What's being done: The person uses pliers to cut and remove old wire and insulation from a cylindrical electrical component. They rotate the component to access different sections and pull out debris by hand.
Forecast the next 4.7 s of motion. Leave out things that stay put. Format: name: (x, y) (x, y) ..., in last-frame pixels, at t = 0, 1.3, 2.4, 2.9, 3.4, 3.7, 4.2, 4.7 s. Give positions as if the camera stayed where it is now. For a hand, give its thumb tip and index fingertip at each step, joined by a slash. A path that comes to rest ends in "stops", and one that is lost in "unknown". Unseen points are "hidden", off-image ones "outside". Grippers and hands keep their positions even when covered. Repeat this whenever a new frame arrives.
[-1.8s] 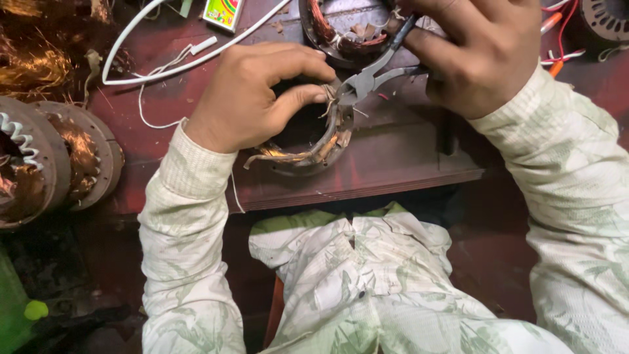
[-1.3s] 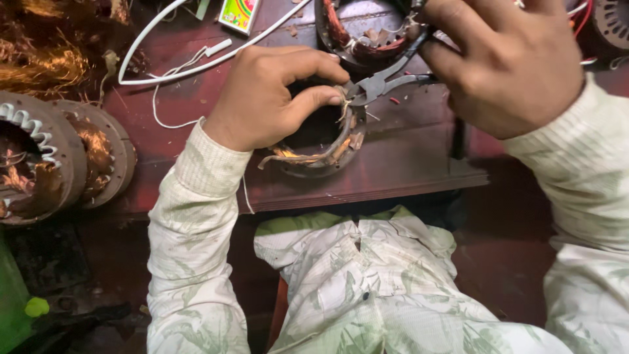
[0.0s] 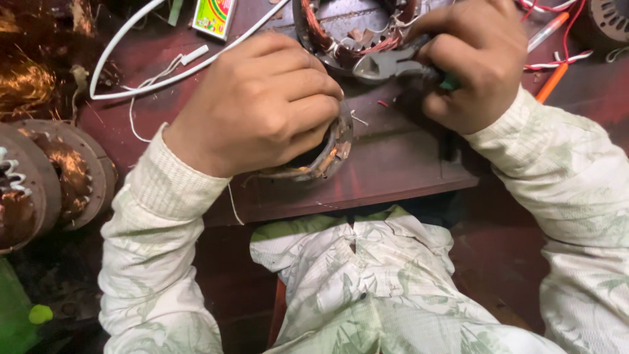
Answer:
cutting pliers with green and black handles: (408, 63) (401, 61) (407, 59) (401, 63) (402, 61) (401, 61) (401, 56) (403, 46)
left hand: (324, 122)/(323, 109) (318, 103)/(316, 100) (325, 106)/(328, 99) (318, 109)/(316, 102) (311, 109)/(313, 97) (314, 107)/(321, 96) (314, 103)/(311, 97) (315, 126)/(311, 104)
right hand: (434, 79)/(437, 64) (429, 78)/(433, 64) (427, 79)/(427, 59) (422, 87)/(427, 68) (427, 83)/(429, 65) (428, 85)/(428, 65) (426, 80)/(426, 62) (433, 66)/(430, 58)

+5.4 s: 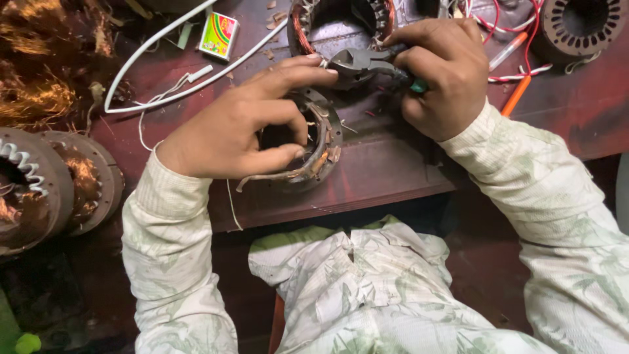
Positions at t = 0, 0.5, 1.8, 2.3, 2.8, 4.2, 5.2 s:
small stator ring with old copper winding: (294, 141) (291, 143) (281, 142) (282, 142) (281, 141) (282, 142) (284, 153)
cutting pliers with green and black handles: (385, 60) (396, 56) (371, 117) (383, 121) (379, 123) (390, 79) (404, 86)
left hand: (299, 150)/(291, 137) (297, 116)/(303, 93) (305, 122)/(315, 97) (307, 121)/(316, 98) (305, 121)/(314, 98) (296, 133)/(310, 80) (302, 134)/(318, 103)
right hand: (407, 76)/(403, 67) (409, 76)/(407, 63) (410, 115)/(431, 100) (413, 142)/(407, 119) (394, 139)/(399, 114) (403, 82)/(421, 71) (434, 81)/(423, 76)

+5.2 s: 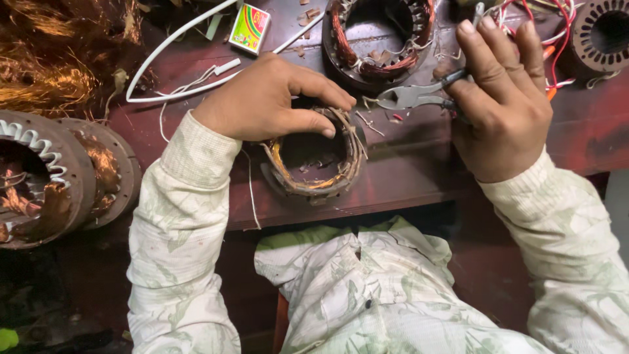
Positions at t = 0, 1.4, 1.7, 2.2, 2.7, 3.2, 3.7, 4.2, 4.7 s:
cutting pliers with green and black handles: (434, 94) (409, 106) (405, 108) (401, 110) (405, 119) (403, 114) (405, 112) (409, 118) (404, 121)
left hand: (332, 132)/(351, 103) (337, 123)/(333, 107) (337, 120)/(332, 106) (338, 119)/(334, 104) (337, 118)/(333, 104) (336, 118)/(334, 104) stops
right hand: (463, 92)/(455, 87) (436, 93)/(426, 64) (451, 101)/(447, 85) (426, 122)/(430, 99) (431, 133)/(422, 112) (433, 129)/(429, 105) (422, 129)/(417, 108) (431, 108)/(423, 89) (436, 145)/(439, 122)

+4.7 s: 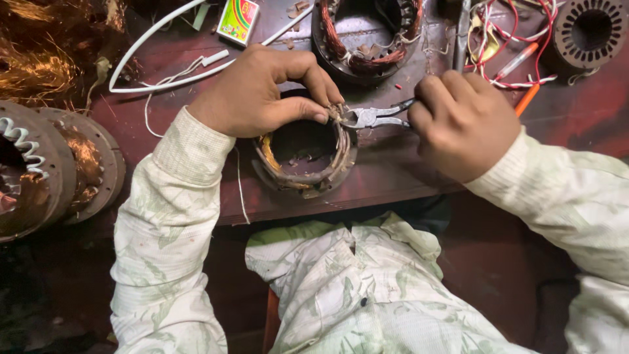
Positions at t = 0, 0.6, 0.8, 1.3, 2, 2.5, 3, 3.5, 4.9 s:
cutting pliers with green and black handles: (395, 116) (394, 117) (394, 114) (391, 115) (392, 127) (435, 101) (414, 108) (415, 117) (402, 128)
left hand: (323, 115)/(322, 103) (323, 117)/(322, 104) (323, 114)/(324, 103) (326, 115)/(321, 104) (322, 121)/(320, 110) (329, 135)/(346, 111) (310, 128)/(314, 130) (330, 129)/(345, 95) (330, 134)/(342, 108)
right hand: (427, 139)/(430, 116) (412, 128)/(413, 111) (420, 120)/(416, 100) (411, 138)/(410, 114) (418, 143)/(395, 138) (428, 116)/(411, 110) (422, 120)/(415, 98) (437, 127)/(422, 90) (415, 150)/(414, 130)

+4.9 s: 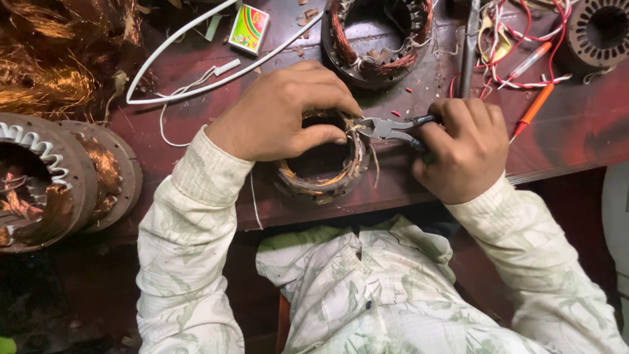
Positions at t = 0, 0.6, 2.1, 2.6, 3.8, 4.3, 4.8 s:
cutting pliers with green and black handles: (411, 131) (402, 132) (403, 121) (404, 116) (407, 125) (411, 119) (450, 106)
left hand: (340, 139)/(351, 113) (343, 138)/(349, 115) (338, 139)/(351, 117) (339, 139)/(353, 119) (341, 137)/(354, 118) (342, 136)/(357, 113) (343, 149)/(360, 124)
right hand: (424, 153)/(423, 133) (416, 156)/(414, 135) (415, 133)/(415, 99) (421, 111)/(418, 103) (414, 135)/(427, 115) (429, 113)/(431, 110) (443, 95)/(441, 61)

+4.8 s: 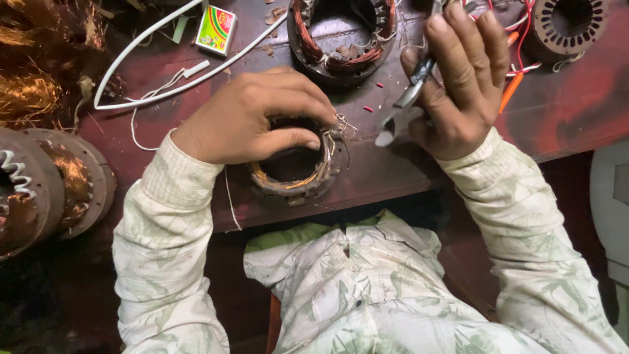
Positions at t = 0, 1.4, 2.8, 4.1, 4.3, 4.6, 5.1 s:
small stator ring with old copper winding: (293, 154) (290, 160) (290, 149) (288, 159) (288, 158) (278, 148) (286, 154)
cutting pliers with green and black handles: (418, 98) (443, 44) (441, 30) stops
left hand: (315, 147)/(330, 121) (320, 127)/(321, 117) (313, 150)/(307, 131) (302, 154)/(298, 145) (287, 154)/(279, 141) (296, 142)/(305, 90) (308, 147)/(310, 117)
right hand: (414, 88)/(409, 53) (415, 67)/(427, 41) (353, 104)/(352, 95) (341, 145)/(331, 129) (337, 143)/(332, 127) (340, 118)/(347, 103) (337, 137)/(332, 119)

